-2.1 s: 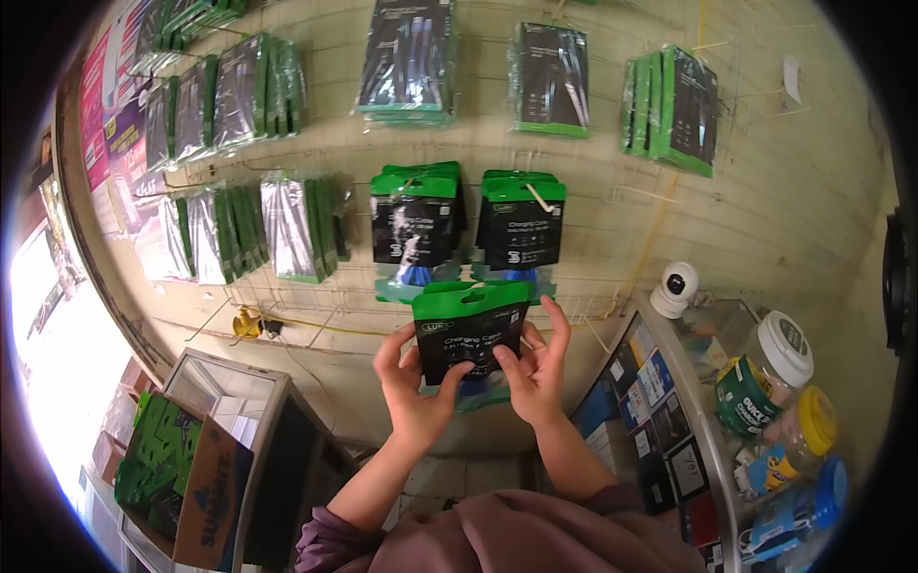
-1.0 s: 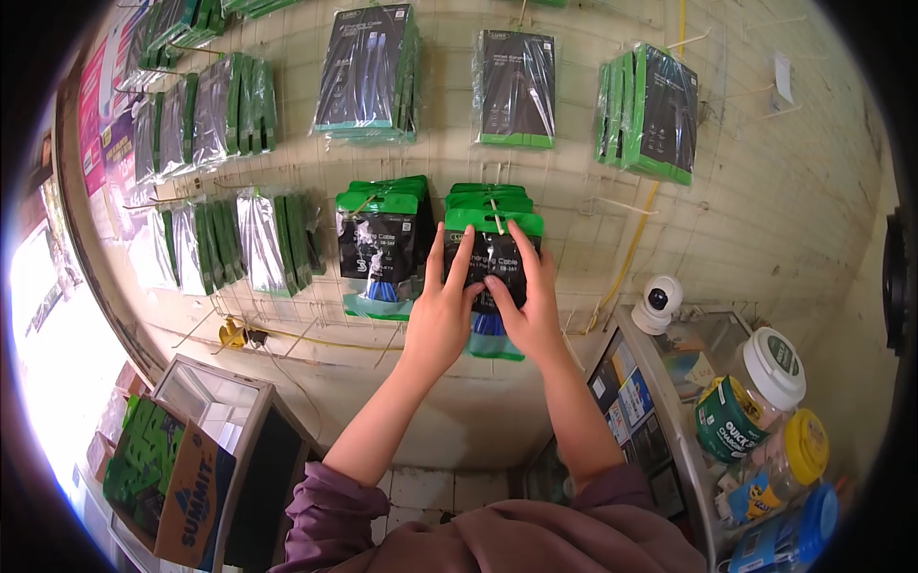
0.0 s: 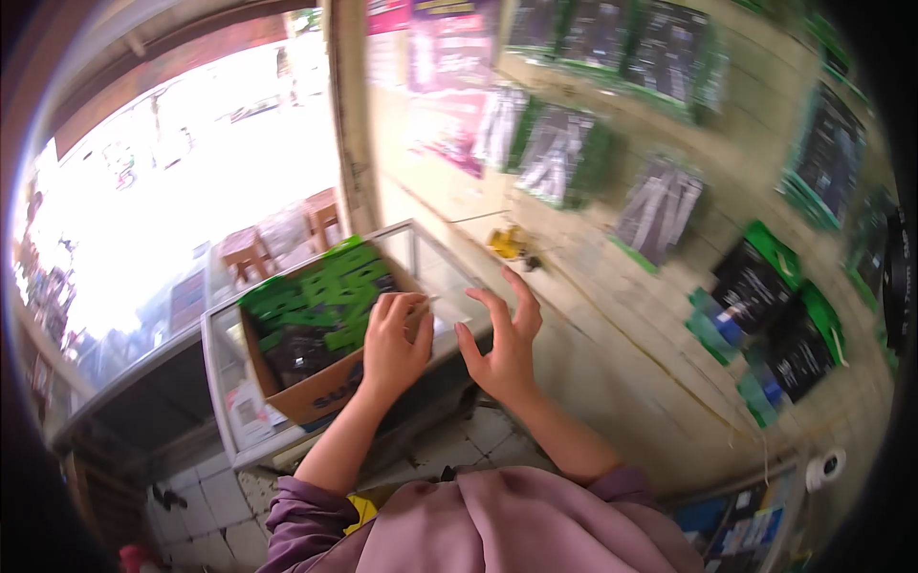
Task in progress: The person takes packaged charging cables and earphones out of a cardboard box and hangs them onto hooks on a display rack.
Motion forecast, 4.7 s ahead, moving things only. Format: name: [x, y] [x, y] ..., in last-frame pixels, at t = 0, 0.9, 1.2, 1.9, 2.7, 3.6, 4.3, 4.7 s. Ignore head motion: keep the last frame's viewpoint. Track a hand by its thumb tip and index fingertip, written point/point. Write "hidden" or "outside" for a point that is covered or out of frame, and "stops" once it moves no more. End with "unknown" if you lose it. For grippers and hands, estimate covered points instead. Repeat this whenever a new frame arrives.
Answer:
green-black blue cable pack: hidden [314, 347] [301, 328] [405, 273] [709, 494] [746, 369] [737, 325] [745, 303]
green-black blue cable pack: hidden hidden hidden hidden hidden [635, 398] [620, 421] [657, 421]
left hand: [428, 320]/[422, 303] [298, 349]/[283, 341] [284, 328]/[271, 325] [371, 270]/[366, 272] [702, 483]/[703, 487] [644, 377]/[651, 387] [621, 396]/[622, 412] [665, 395]/[666, 413]
right hand: [463, 327]/[472, 292] [326, 344]/[325, 318] [310, 321]/[309, 298] [432, 302]/[436, 280] [708, 519]/[742, 500] [753, 400]/[761, 398] [748, 337]/[752, 343] [748, 400]/[776, 390]

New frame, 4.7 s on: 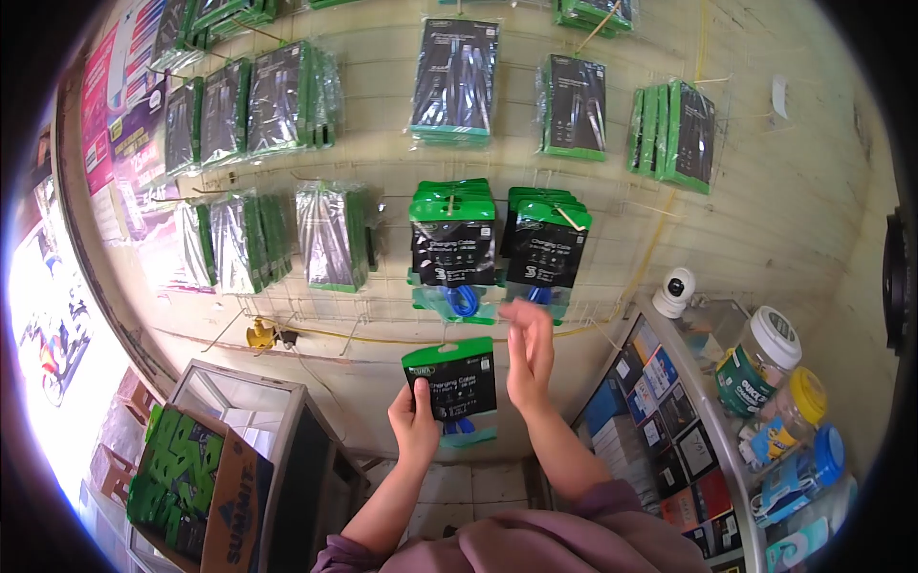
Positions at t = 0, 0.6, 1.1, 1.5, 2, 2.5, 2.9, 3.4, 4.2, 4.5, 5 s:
green-black blue cable pack: [453, 393] [563, 284] [547, 263] stops
green-black blue cable pack: hidden hidden hidden hidden hidden [184, 517] [146, 461] [319, 393] [452, 278] [446, 267] [448, 256]
left hand: [419, 378]/[438, 388] [556, 314]/[553, 267] [471, 360]/[475, 346] [232, 461]/[224, 448] [177, 536]/[162, 525] [160, 513]/[150, 506] [118, 455]/[105, 449] [285, 389]/[265, 373] [433, 255]/[419, 230] [432, 256]/[421, 227] [350, 360]/[343, 333]
right hand: [498, 328]/[521, 300] [591, 286]/[601, 257] [558, 279]/[586, 257] [270, 424]/[266, 405] [179, 507]/[164, 492] [177, 511]/[167, 497] [129, 431]/[131, 419] [313, 357]/[327, 347] [489, 257]/[485, 224] [463, 264]/[469, 222] [356, 375]/[357, 338]

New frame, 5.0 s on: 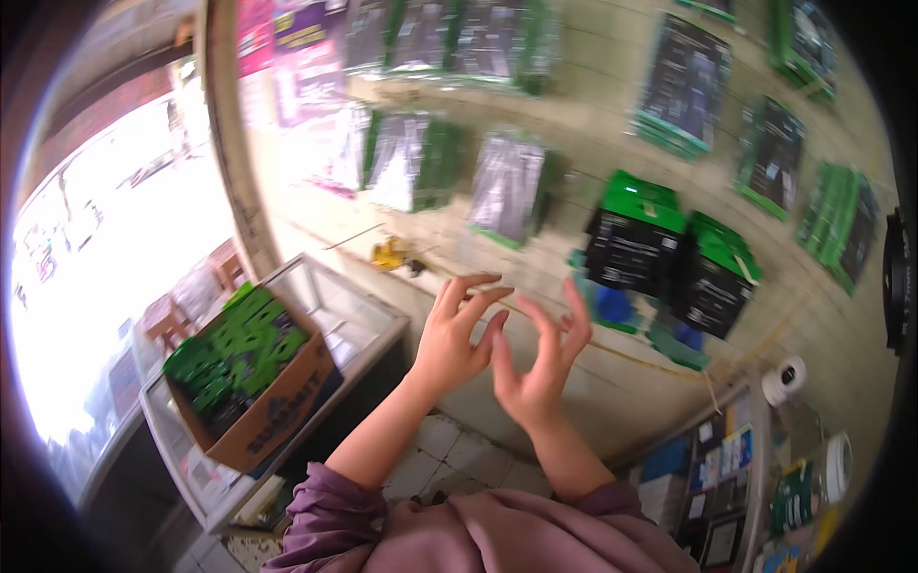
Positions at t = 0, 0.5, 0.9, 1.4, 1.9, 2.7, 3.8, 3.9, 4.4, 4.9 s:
green-black black cable pack: hidden hidden hidden [220, 400] [186, 344] [620, 401] [803, 356] [806, 355] [770, 316] [764, 305]
left hand: [500, 318]/[508, 288] [206, 380]/[205, 366] [219, 411]/[197, 390] [203, 406]/[205, 392] [165, 329]/[160, 329] [600, 413]/[575, 356] [765, 402]/[804, 330] [770, 399]/[810, 323] [749, 358]/[766, 312] [708, 407]/[726, 394]
right hand: [506, 336]/[529, 300] [224, 370]/[209, 344] [233, 400]/[205, 380] [230, 395]/[222, 385] [192, 300]/[197, 298] [610, 429]/[661, 399] [799, 356]/[837, 337] [802, 354]/[839, 332] [767, 315]/[796, 294] [750, 388]/[765, 379]

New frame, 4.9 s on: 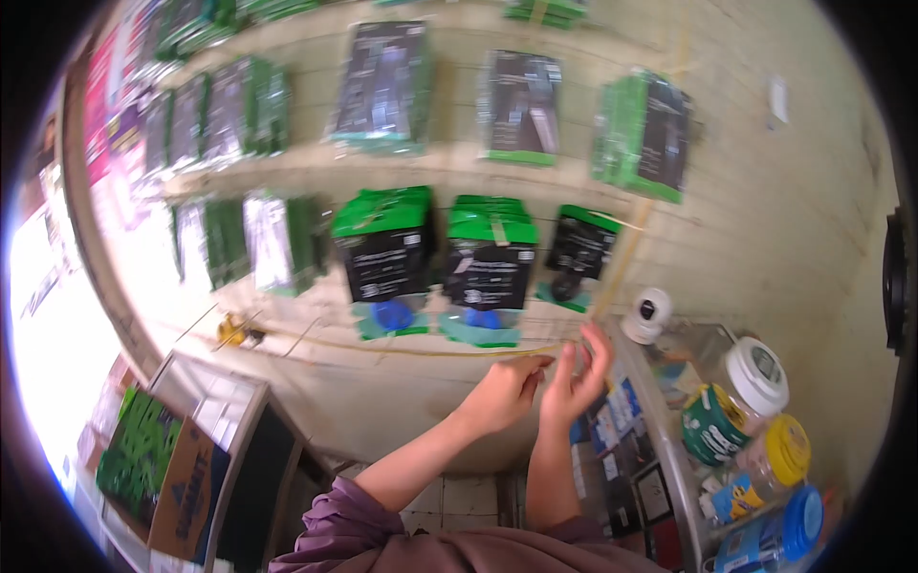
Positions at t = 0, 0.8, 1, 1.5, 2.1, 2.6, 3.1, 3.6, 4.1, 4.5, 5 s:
green-black black cable pack: hidden hidden hidden [141, 490] [95, 450] [261, 396] [513, 411] [606, 333] [624, 284] [628, 279] [586, 260]
left hand: [532, 380]/[549, 360] [134, 514]/[126, 496] [147, 516]/[130, 497] [134, 505]/[130, 497] [94, 456]/[82, 451] [245, 416]/[232, 395] [503, 420]/[481, 407] [603, 349]/[587, 308] [630, 290]/[623, 249] [629, 285]/[627, 242] [582, 288]/[587, 239]
right hand: [568, 346]/[585, 331] [131, 496]/[119, 483] [139, 490]/[125, 472] [151, 494]/[138, 482] [96, 428]/[97, 419] [253, 369]/[251, 361] [540, 400]/[564, 367] [623, 346]/[644, 323] [644, 291]/[664, 269] [648, 288]/[669, 266] [605, 271]/[621, 243]

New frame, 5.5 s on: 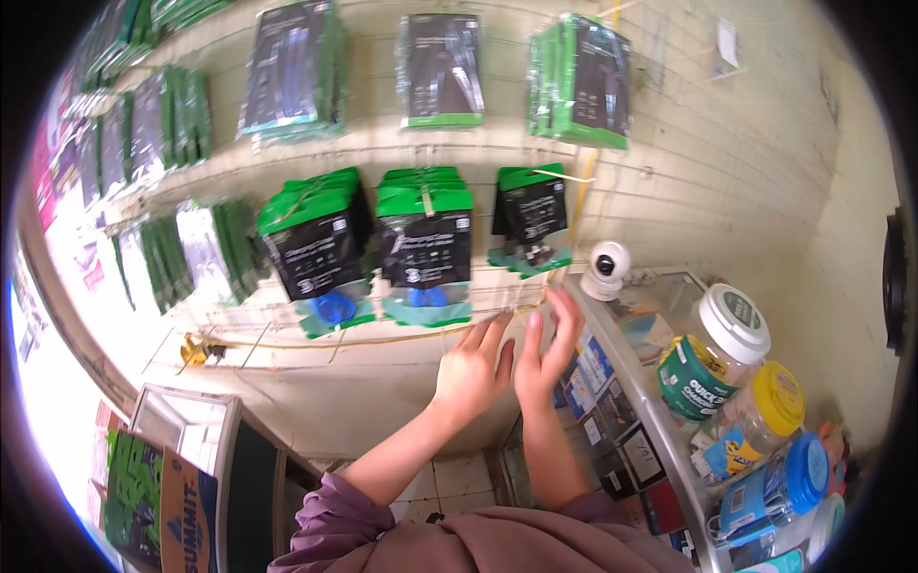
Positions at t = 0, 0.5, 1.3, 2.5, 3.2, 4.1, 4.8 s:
green-black black cable pack: hidden hidden [114, 523] hidden [295, 379] [584, 262] [547, 227]
left hand: [505, 346]/[507, 311] [212, 475]/[197, 454] unknown
right hand: [534, 316]/[551, 294] [220, 473]/[210, 453] [131, 521]/[116, 501] [108, 514]/[82, 476] [325, 375]/[348, 346] [580, 300]/[592, 261] [551, 244]/[565, 207]

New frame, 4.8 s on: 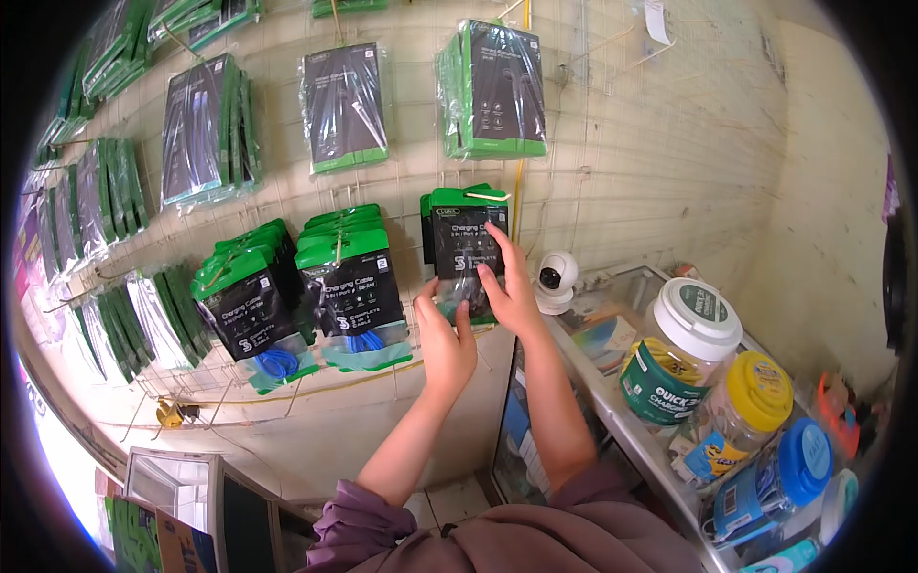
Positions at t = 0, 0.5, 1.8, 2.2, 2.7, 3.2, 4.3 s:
green-black black cable pack: [469, 254] [446, 255] stops
left hand: [465, 305]/[435, 283] [391, 449]/[388, 430] unknown
right hand: [482, 269]/[491, 227] [413, 371]/[439, 339] unknown

